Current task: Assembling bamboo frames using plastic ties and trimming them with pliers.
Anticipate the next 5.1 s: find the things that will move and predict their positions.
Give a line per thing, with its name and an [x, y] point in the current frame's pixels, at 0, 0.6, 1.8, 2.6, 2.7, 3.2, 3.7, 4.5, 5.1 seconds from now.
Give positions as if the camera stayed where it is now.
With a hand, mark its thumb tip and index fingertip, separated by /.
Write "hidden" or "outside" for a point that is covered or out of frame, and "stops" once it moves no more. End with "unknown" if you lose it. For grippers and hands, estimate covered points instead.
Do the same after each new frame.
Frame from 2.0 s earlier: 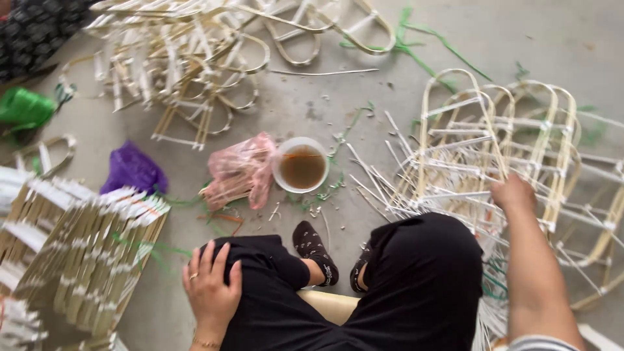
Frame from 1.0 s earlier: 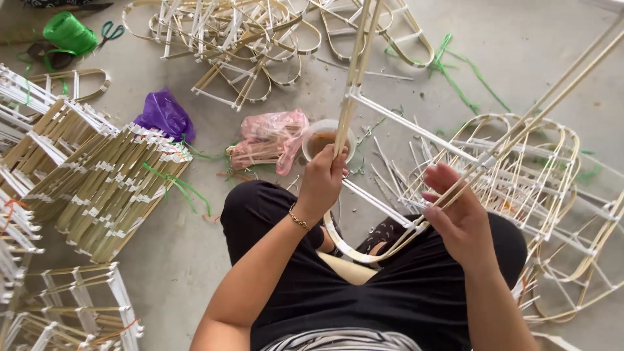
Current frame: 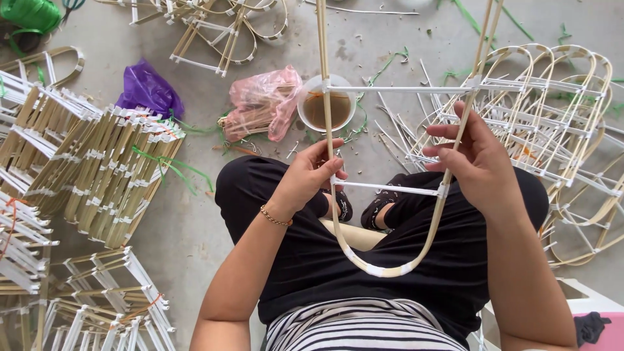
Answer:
U-shaped bamboo frame with white crossbars: [400, 93] [404, 91] [409, 187] [388, 127] [376, 94] [331, 66] [310, 57] [299, 60] [303, 65]
green-handled scissors: hidden hidden [490, 218] [542, 244] [506, 251] [380, 246] [364, 241] [365, 243] [371, 241]
left hand: [341, 160]/[344, 144] [343, 159]/[347, 142] [346, 272]/[335, 249] [373, 232]/[374, 218] [370, 214]/[375, 196] [338, 199]/[356, 181] [332, 203]/[355, 179] [323, 204]/[349, 182] [327, 204]/[349, 183]
right hand: [443, 151]/[456, 101] [448, 150]/[455, 107] [488, 217]/[495, 215] [517, 241]/[528, 237] [509, 264]/[484, 245] [393, 229]/[365, 259] [380, 225]/[346, 248] [380, 226]/[353, 259] [381, 225]/[356, 255]

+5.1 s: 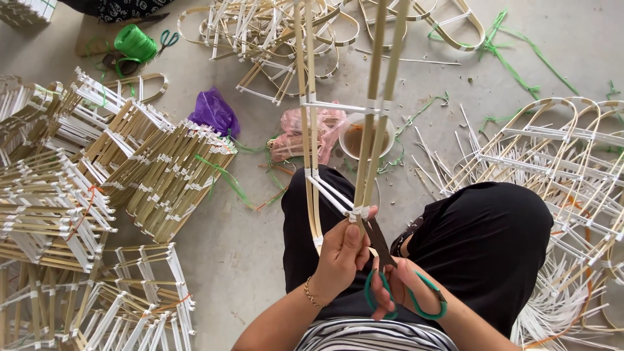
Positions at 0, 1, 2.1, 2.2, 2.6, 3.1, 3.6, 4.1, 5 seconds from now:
U-shaped bamboo frame with white crossbars: [345, 109] [357, 134] [409, 143] [417, 143] [407, 116] [378, 112] [379, 116] [373, 121] [424, 103]
green-handled scissors: [392, 268] [438, 187] [391, 270] [392, 273] [404, 276] [403, 277] [395, 273] [404, 275] [588, 261]
left hand: [354, 227]/[375, 212] [378, 243]/[388, 228] [351, 215]/[363, 203] [356, 215]/[371, 200] [371, 222]/[382, 206] [371, 229]/[377, 209] [375, 234]/[380, 214] [376, 235]/[380, 216] [390, 218]/[384, 198]
right hand: [403, 256]/[377, 284] [405, 205]/[417, 186] [407, 255]/[376, 288] [409, 255]/[377, 291] [423, 261]/[390, 293] [421, 265]/[388, 296] [406, 265]/[386, 292] [425, 263]/[390, 293] [590, 272]/[558, 252]

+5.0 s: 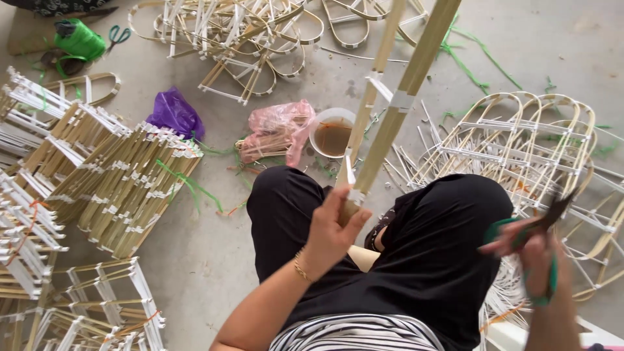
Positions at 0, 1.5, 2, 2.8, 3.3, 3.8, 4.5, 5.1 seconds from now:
U-shaped bamboo frame with white crossbars: [390, 96] hidden [459, 124] [438, 132] [409, 159] [407, 166] [440, 191] [490, 225]
green-handled scissors: [536, 236] [513, 282] stops
right hand: [539, 245]/[511, 230] [559, 189]/[581, 171] [451, 202]/[449, 181] [442, 212]/[444, 188] [402, 279]/[419, 234] [408, 274]/[423, 237] [425, 236]/[426, 216] [409, 242]/[401, 226]

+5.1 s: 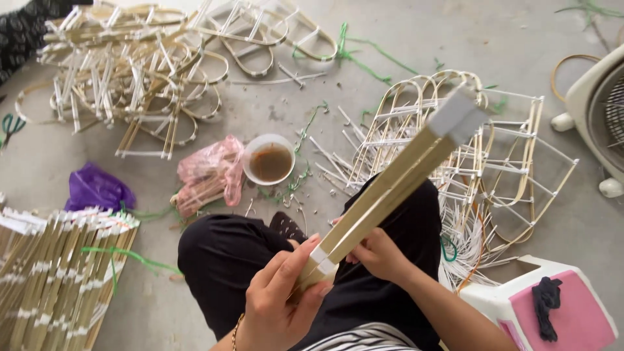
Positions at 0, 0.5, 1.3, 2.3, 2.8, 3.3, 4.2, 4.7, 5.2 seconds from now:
U-shaped bamboo frame with white crossbars: [366, 214] [328, 185] [227, 109] [517, 151] [518, 193] stops
U-shaped bamboo frame with white crossbars: [452, 141] [452, 141] [452, 141] [452, 141] [452, 141] [446, 171] [448, 202] [509, 155] [390, 174]
left hand: [326, 280]/[311, 239] [264, 201]/[268, 176] [192, 160]/[205, 146] unknown
right hand: [343, 239]/[334, 227] [351, 234]/[349, 211] [352, 244]/[346, 224] [535, 229]/[533, 224] [470, 210]/[480, 213] [436, 207]/[467, 209] [440, 239]/[457, 246] [502, 215]/[508, 212] [462, 164]/[471, 135]

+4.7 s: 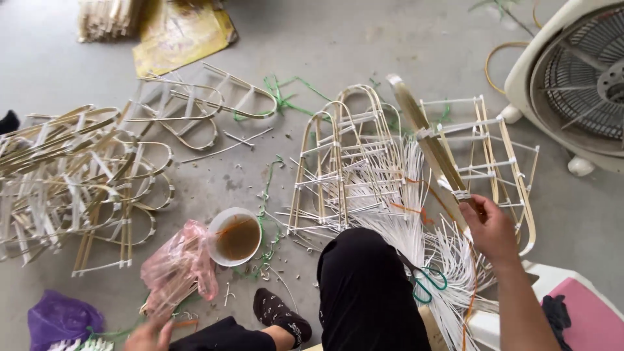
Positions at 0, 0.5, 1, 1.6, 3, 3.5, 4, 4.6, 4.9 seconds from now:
U-shaped bamboo frame with white crossbars: [434, 156] [273, 258] [141, 287] [151, 290] [186, 275] [209, 224] [248, 277] outside outside
left hand: [186, 327]/[181, 312] [221, 261]/[209, 227] [212, 301]/[217, 279] [213, 307]/[229, 288] unknown
right hand: [460, 203]/[467, 197] [366, 198]/[361, 172] [286, 249]/[284, 234] [288, 264]/[281, 250] [273, 280]/[264, 261] [274, 266]/[264, 252] [283, 330]/[282, 310] outside/[290, 348] outside/[290, 347]

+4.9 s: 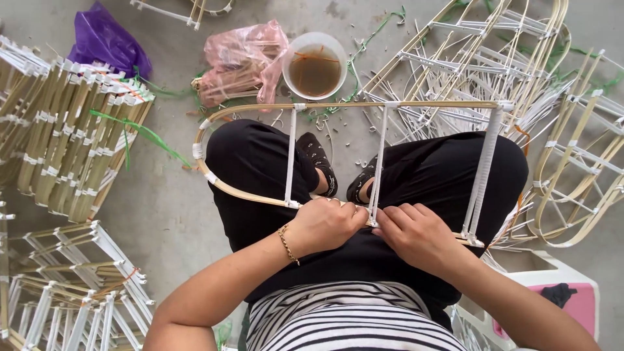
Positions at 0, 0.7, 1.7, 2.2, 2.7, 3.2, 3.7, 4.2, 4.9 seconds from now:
U-shaped bamboo frame with white crossbars: [359, 161] [359, 164] [358, 164] [349, 159] [347, 164] [333, 149] [319, 168] [334, 201] [315, 197]
left hand: [359, 222]/[351, 218] [357, 219]/[347, 219] [381, 110]/[372, 95] [347, 219]/[350, 216] [354, 225]/[343, 222] [344, 205]/[340, 204] [348, 220]/[332, 207] [358, 93]/[366, 47] [333, 64]/[337, 60]
right hand: [377, 234]/[378, 212] [374, 229]/[377, 213] [384, 230]/[378, 210] [403, 254]/[406, 235] [375, 234]/[372, 214] [386, 243]/[387, 226] [424, 169]/[413, 164] [416, 196]/[409, 193] [401, 263]/[391, 246]

